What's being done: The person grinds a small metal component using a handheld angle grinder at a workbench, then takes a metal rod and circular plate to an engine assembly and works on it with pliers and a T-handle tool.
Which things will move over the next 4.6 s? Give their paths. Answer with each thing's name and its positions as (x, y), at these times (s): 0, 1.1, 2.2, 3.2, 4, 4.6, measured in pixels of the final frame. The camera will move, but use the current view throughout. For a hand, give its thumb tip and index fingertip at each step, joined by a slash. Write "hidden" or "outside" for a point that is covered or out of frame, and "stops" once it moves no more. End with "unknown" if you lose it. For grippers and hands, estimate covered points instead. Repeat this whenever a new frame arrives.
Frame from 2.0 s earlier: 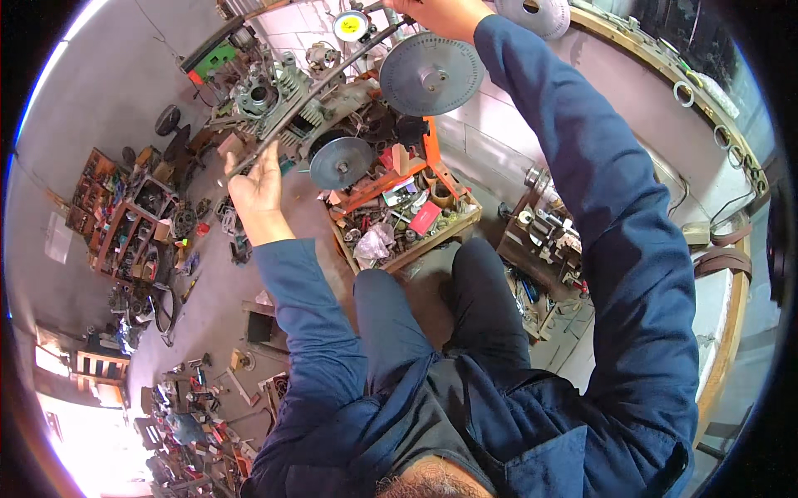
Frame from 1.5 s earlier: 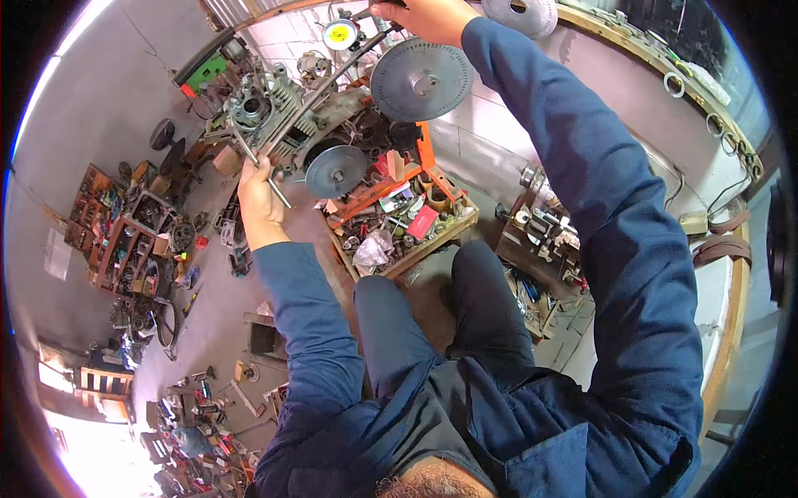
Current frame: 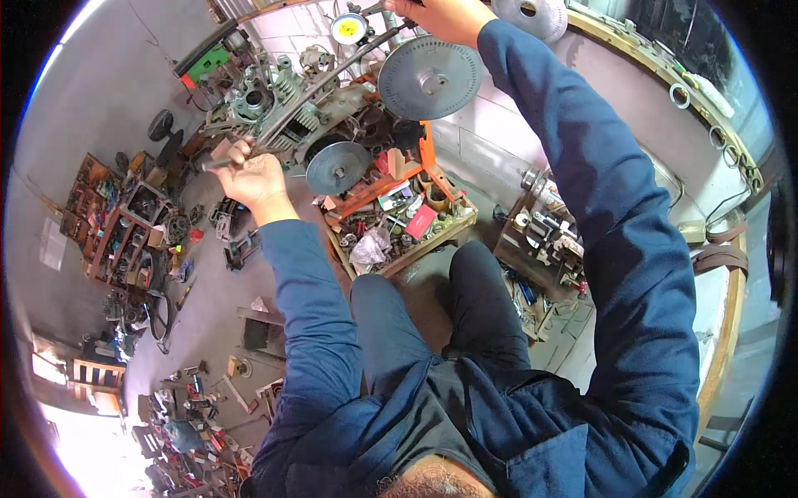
left hand: (210, 162)/(228, 146) (250, 139)/(269, 130) (223, 138)/(246, 131) (221, 154)/(236, 155) (215, 149)/(236, 131) (230, 152)/(238, 151)

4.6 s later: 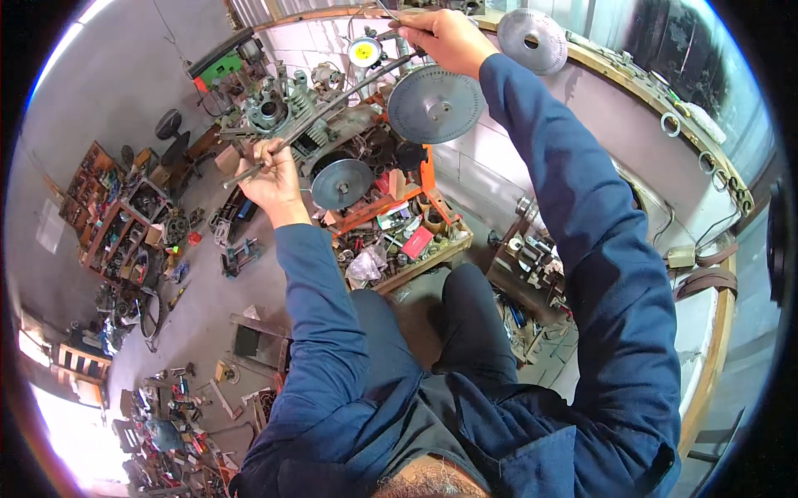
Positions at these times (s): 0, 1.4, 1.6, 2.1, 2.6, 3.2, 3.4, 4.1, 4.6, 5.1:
long metal T-handle wrench: (332, 103) (539, 356) (608, 368) hidden (752, 327) (698, 306) stops
metal pliers: hidden hidden hidden hidden hidden hidden hidden (511, 315) (508, 122) (469, 50)
left hand: (239, 158)/(247, 158) (370, 332)/(359, 314) (378, 317)/(370, 304) (388, 313)/(382, 303) (357, 328)/(352, 321) (366, 327)/(363, 320) (364, 329)/(362, 322) (370, 324)/(368, 319) (370, 313)/(367, 310) (366, 312)/(363, 309)
right hand: (401, 33)/(401, 27) (524, 386)/(524, 394) (583, 356)/(576, 355) unknown

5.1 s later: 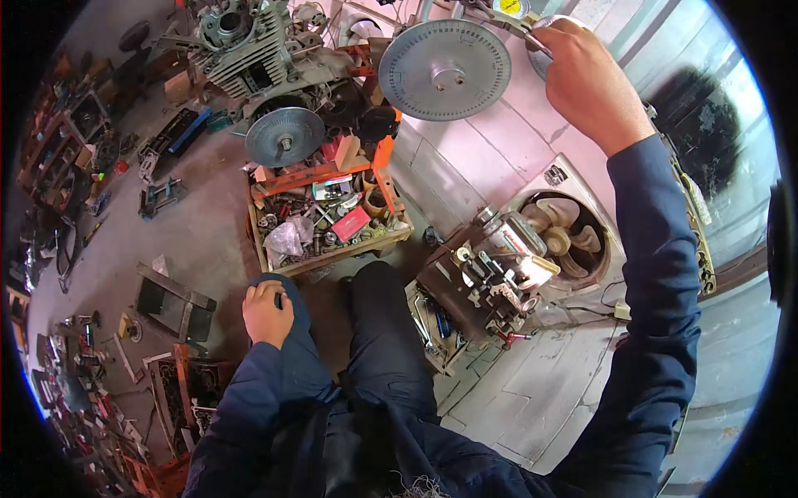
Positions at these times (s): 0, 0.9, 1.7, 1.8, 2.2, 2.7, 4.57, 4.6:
metal pliers: (520, 30) (514, 24) (537, 38) (546, 44) (497, 102) (479, 61) (472, 104) (472, 100)
right hand: (564, 65)/(538, 36) (551, 40)/(553, 35) (560, 61)/(571, 68) (560, 76)/(564, 75) (507, 134)/(491, 127) (503, 69)/(454, 44) (486, 111)/(454, 106) (486, 107)/(455, 98)

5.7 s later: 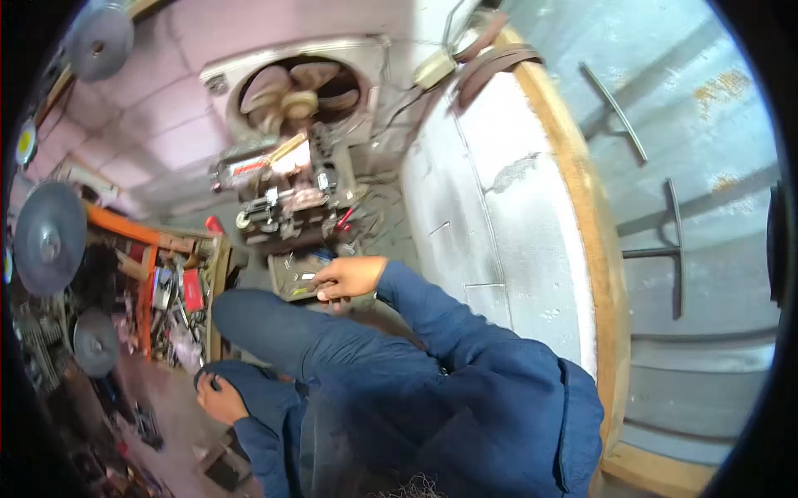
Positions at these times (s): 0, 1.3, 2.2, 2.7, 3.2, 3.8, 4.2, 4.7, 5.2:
long metal T-handle wrench: (605, 120) (86, 193) hidden hidden hidden hidden hidden hidden hidden
left hand: (216, 381)/(210, 378) (155, 365)/(67, 347) (95, 457)/(92, 445) (73, 416)/(72, 405) (66, 413)/(65, 402) unknown
right hand: (324, 292)/(318, 286) (121, 388)/(97, 364) unknown

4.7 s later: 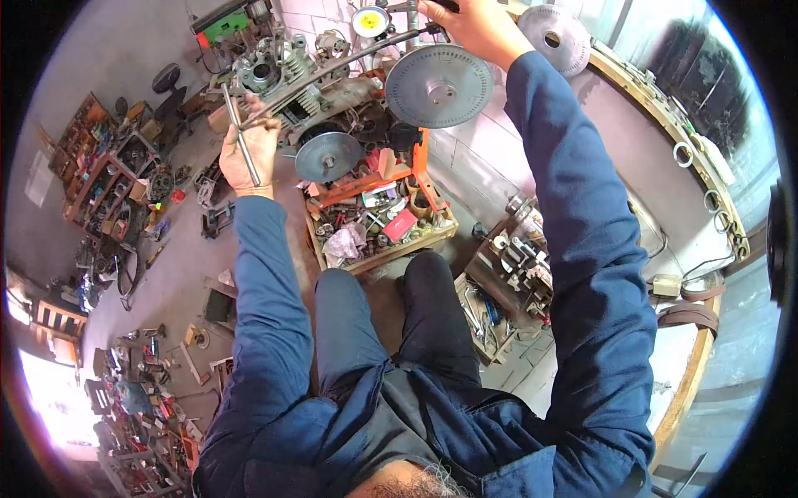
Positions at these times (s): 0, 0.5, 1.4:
left hand: (234, 124)/(239, 94) (227, 123)/(230, 103) (203, 134)/(231, 107)

